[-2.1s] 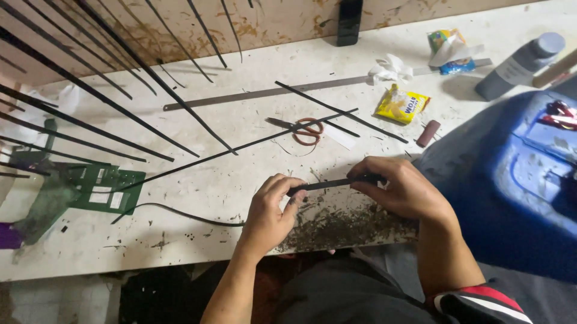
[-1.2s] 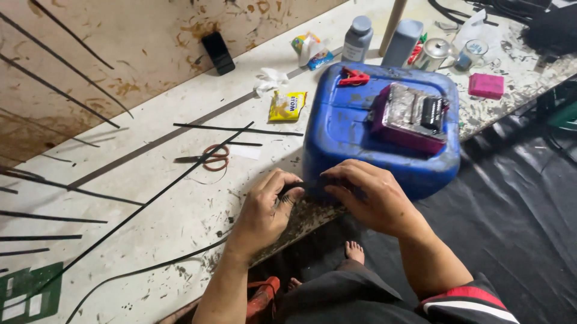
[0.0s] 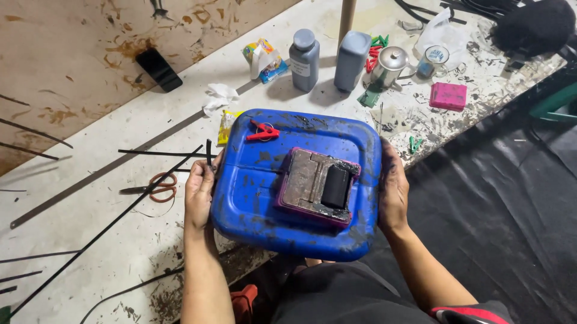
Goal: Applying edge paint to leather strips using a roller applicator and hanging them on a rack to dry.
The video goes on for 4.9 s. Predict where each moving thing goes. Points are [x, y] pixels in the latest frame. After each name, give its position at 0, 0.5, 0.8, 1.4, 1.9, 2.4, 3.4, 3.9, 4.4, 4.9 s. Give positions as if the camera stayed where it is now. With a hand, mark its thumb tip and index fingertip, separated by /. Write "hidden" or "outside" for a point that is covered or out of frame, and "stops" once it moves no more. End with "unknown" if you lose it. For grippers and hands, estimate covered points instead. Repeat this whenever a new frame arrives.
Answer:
long black leather strip: [209, 155] [236, 146] [277, 121] [309, 98] [368, 79] [440, 74] [425, 78] [424, 73] [432, 76] [448, 78]
blue plastic jerrycan: [296, 183] [322, 171] [358, 143] [389, 112] [394, 106] stops
left hand: [207, 165]/[214, 166] [236, 154]/[244, 157] [277, 129]/[283, 134] [312, 105]/[315, 114] [369, 82]/[367, 81] [424, 75]/[430, 69] [407, 76]/[402, 83] [410, 79]/[412, 70] [413, 85]/[419, 78] [435, 83]/[433, 85]
right hand: [395, 165]/[383, 141] [422, 144]/[406, 125] [455, 108]/[434, 93] [474, 74]/[451, 63] [489, 65]/[488, 59] [463, 80]/[470, 65] [474, 73]/[456, 76] [460, 70]/[448, 71] [472, 74]/[455, 75] [474, 80]/[459, 77]

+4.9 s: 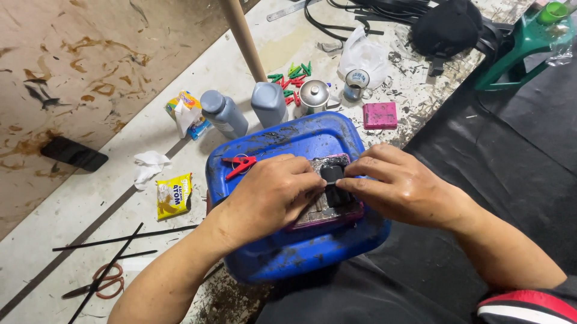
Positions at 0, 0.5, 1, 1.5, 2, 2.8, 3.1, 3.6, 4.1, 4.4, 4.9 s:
right hand: [354, 186]/[341, 182] [361, 187]/[347, 179] [366, 188]/[351, 181] [365, 184]/[348, 181] [361, 184]/[342, 181] [379, 181]/[365, 179] [366, 185]/[349, 182] [367, 188]/[356, 183] [368, 189]/[357, 183] [350, 189]/[341, 187] [349, 192]/[341, 188]

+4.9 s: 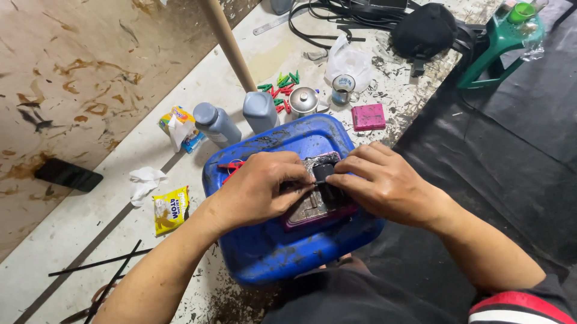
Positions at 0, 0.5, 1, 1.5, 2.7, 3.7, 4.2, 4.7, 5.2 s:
long black leather strip: [320, 183] [320, 182] [321, 181] [320, 182] [337, 178] [338, 175] [340, 176] [339, 180] [333, 182]
right hand: [342, 184]/[334, 183] [341, 183]/[335, 183] [345, 181]/[336, 182] [340, 184]/[333, 183] [369, 173]/[362, 173] [359, 178]/[361, 172] [356, 180]/[358, 173] [344, 179]/[350, 175] [341, 176]/[342, 177]

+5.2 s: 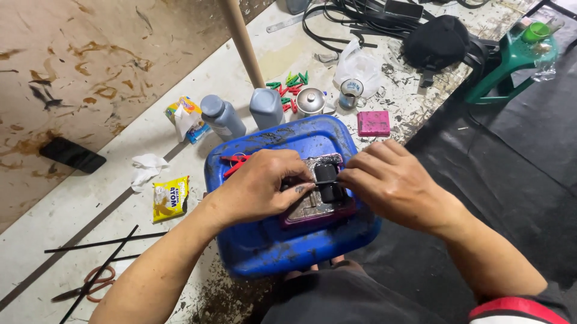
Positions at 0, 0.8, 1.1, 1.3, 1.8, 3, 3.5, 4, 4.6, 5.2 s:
long black leather strip: [335, 182] [371, 177] [384, 176] [399, 178] [423, 212] outside outside outside outside outside
left hand: [312, 188]/[310, 185] [336, 187]/[331, 186] [346, 183]/[345, 182] [358, 183]/[357, 171] [405, 218]/[397, 228] outside outside outside unknown
right hand: [345, 177]/[345, 177] [389, 168]/[391, 175] [399, 172]/[406, 177] [410, 175]/[419, 182] [441, 219]/[446, 218] [394, 316]/[386, 322] outside outside outside outside

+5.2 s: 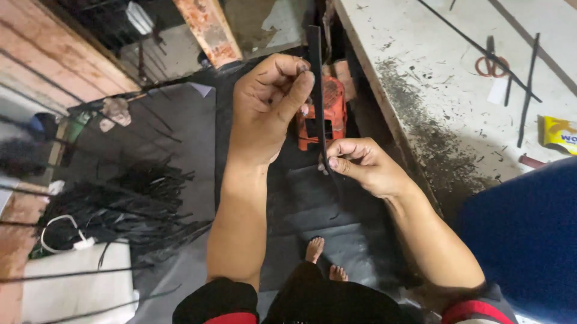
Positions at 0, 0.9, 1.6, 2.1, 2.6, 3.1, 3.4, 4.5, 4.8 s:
long black leather strip: [325, 157] outside outside outside outside outside outside outside outside
left hand: [309, 76]/[308, 86] outside unknown
right hand: [328, 163]/[330, 168] outside outside outside outside outside outside outside outside

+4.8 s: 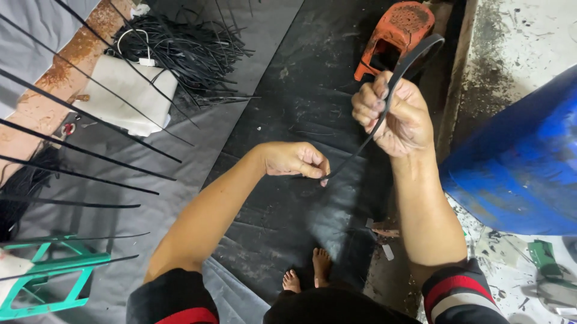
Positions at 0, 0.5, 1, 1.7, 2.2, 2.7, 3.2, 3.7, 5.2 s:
long black leather strip: [382, 115] [397, 106] [360, 130] [387, 139] [390, 142] [406, 146] [405, 145] [411, 131] [414, 108]
thin metal stick: hidden hidden hidden hidden outside outside outside outside [514, 100]
left hand: [326, 178]/[329, 179] [340, 162]/[340, 163] [350, 144]/[349, 147] [370, 146]/[369, 145] [378, 144]/[377, 144] [395, 150]/[393, 151] [398, 147]/[395, 150] [402, 133]/[402, 135] [408, 108]/[412, 111]
right hand: [380, 96]/[383, 96] [421, 63]/[413, 63] [395, 98]/[392, 100] [423, 211]/[415, 222] [471, 253]/[476, 250] [502, 258]/[511, 252] [522, 266]/[508, 274] [537, 260]/[528, 244] [492, 165]/[513, 136]

